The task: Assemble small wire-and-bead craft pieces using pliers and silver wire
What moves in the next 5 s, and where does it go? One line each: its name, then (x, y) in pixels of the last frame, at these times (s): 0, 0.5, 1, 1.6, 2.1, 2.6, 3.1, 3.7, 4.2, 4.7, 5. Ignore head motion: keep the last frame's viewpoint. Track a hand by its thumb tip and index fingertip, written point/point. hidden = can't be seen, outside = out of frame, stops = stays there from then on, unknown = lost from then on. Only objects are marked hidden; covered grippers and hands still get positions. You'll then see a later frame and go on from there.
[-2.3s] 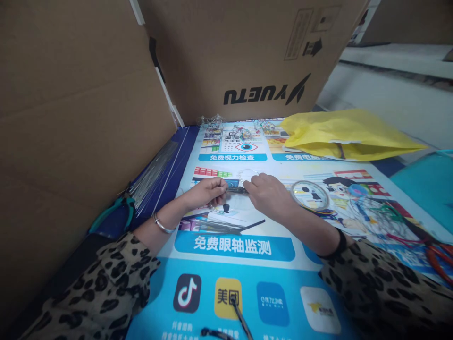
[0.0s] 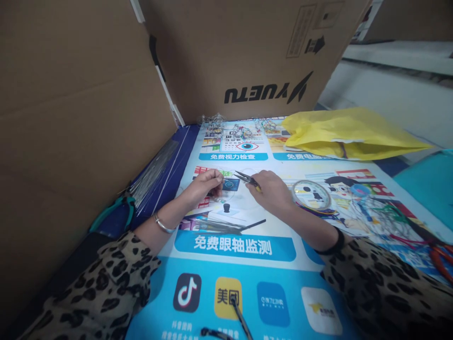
small silver wire craft piece: (221, 180) (220, 178) (219, 179) (220, 182) (220, 184) (223, 185) (223, 180) (226, 174) (229, 175) stops
left hand: (224, 178)/(221, 183) (224, 176)/(220, 180) (228, 187)/(222, 186) (233, 196)/(226, 185) (231, 194)/(221, 189) (231, 192)/(227, 192) (225, 177)/(221, 179) (225, 174)/(224, 178) (235, 176)/(229, 177) stops

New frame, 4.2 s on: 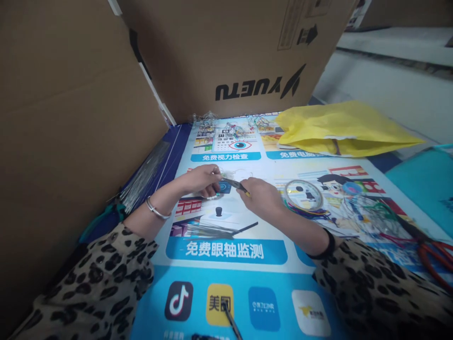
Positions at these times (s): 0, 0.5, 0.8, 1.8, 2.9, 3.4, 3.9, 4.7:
small silver wire craft piece: (221, 178) (222, 179) (221, 180) (220, 181) (222, 185) stops
left hand: (226, 179)/(220, 180) (225, 178)/(219, 182) (223, 181)/(218, 184) (220, 181)/(215, 181) (225, 188)/(221, 190) (225, 191)/(222, 194) (222, 186)/(219, 187) (227, 192)/(223, 197)

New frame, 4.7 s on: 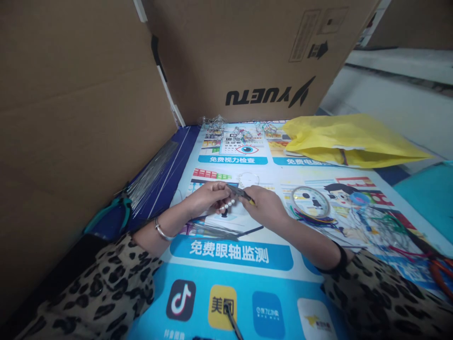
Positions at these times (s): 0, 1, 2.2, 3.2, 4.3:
small silver wire craft piece: (229, 189) (228, 189) (224, 194) stops
left hand: (235, 193)/(230, 197) (231, 190)/(227, 198) (225, 196)/(223, 201) stops
right hand: (242, 198)/(245, 200) (241, 198)/(244, 200) (250, 194)/(246, 192) (248, 199)/(245, 198) (243, 204)/(244, 203)

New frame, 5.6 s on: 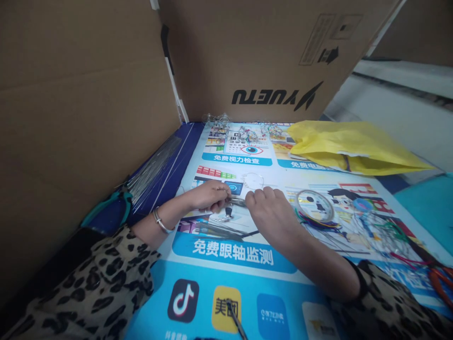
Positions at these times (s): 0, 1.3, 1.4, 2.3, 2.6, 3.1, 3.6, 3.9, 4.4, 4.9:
needle-nose pliers with yellow-black handles: (246, 203) (246, 202) (246, 202) (246, 204) (245, 203) (244, 204) (244, 203) (245, 203) (248, 198) (252, 197)
small silver wire craft piece: (230, 198) (229, 197) (229, 196) (229, 197) (230, 198) (230, 198) (230, 198) (229, 198) (229, 193) (231, 189)
left hand: (226, 197)/(228, 202) (229, 196)/(230, 202) (229, 196)/(230, 202) (229, 196)/(231, 200) (229, 197)/(230, 204) (228, 198)/(230, 204) (229, 198)/(231, 204) (229, 197)/(231, 202) (230, 192)/(233, 194) (234, 192)/(235, 193)
right hand: (258, 204)/(252, 200) (259, 203)/(253, 200) (259, 203)/(254, 200) (248, 209)/(250, 208) (257, 206)/(253, 206) (257, 206)/(252, 205) (259, 205)/(253, 203) (258, 205)/(252, 201) (261, 203)/(254, 202) (254, 202)/(250, 200)

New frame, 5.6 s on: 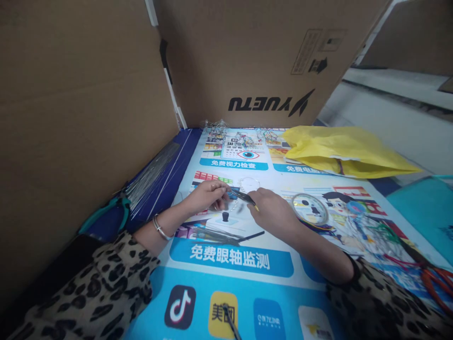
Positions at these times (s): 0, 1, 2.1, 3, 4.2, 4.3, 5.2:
needle-nose pliers with yellow-black handles: (248, 198) (249, 198) (243, 197) (253, 187) (252, 139) stops
small silver wire craft piece: (227, 190) (227, 191) (227, 187) (217, 162) (228, 129) stops
left hand: (227, 190)/(230, 192) (227, 198)/(232, 199) (230, 191)/(227, 197) (215, 162)/(220, 167) (231, 123)/(236, 137) (231, 125)/(237, 135) (231, 126)/(236, 128)
right hand: (251, 204)/(251, 202) (247, 202)/(247, 199) (239, 199)/(235, 191) (248, 189)/(246, 184) (260, 140)/(253, 130) stops

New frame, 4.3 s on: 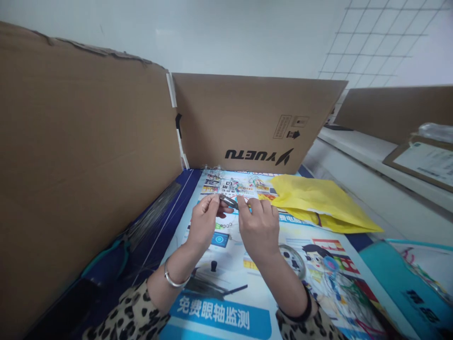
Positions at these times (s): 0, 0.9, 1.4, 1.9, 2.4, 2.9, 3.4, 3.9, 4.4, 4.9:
right hand: (241, 208)/(238, 197) (242, 208)/(239, 196) (243, 207)/(240, 197) (243, 206)/(238, 194) (245, 205)/(240, 195) (245, 206)/(240, 198) (240, 208)/(242, 207) (242, 208)/(239, 199) (242, 208)/(241, 208) (243, 208)/(241, 205)

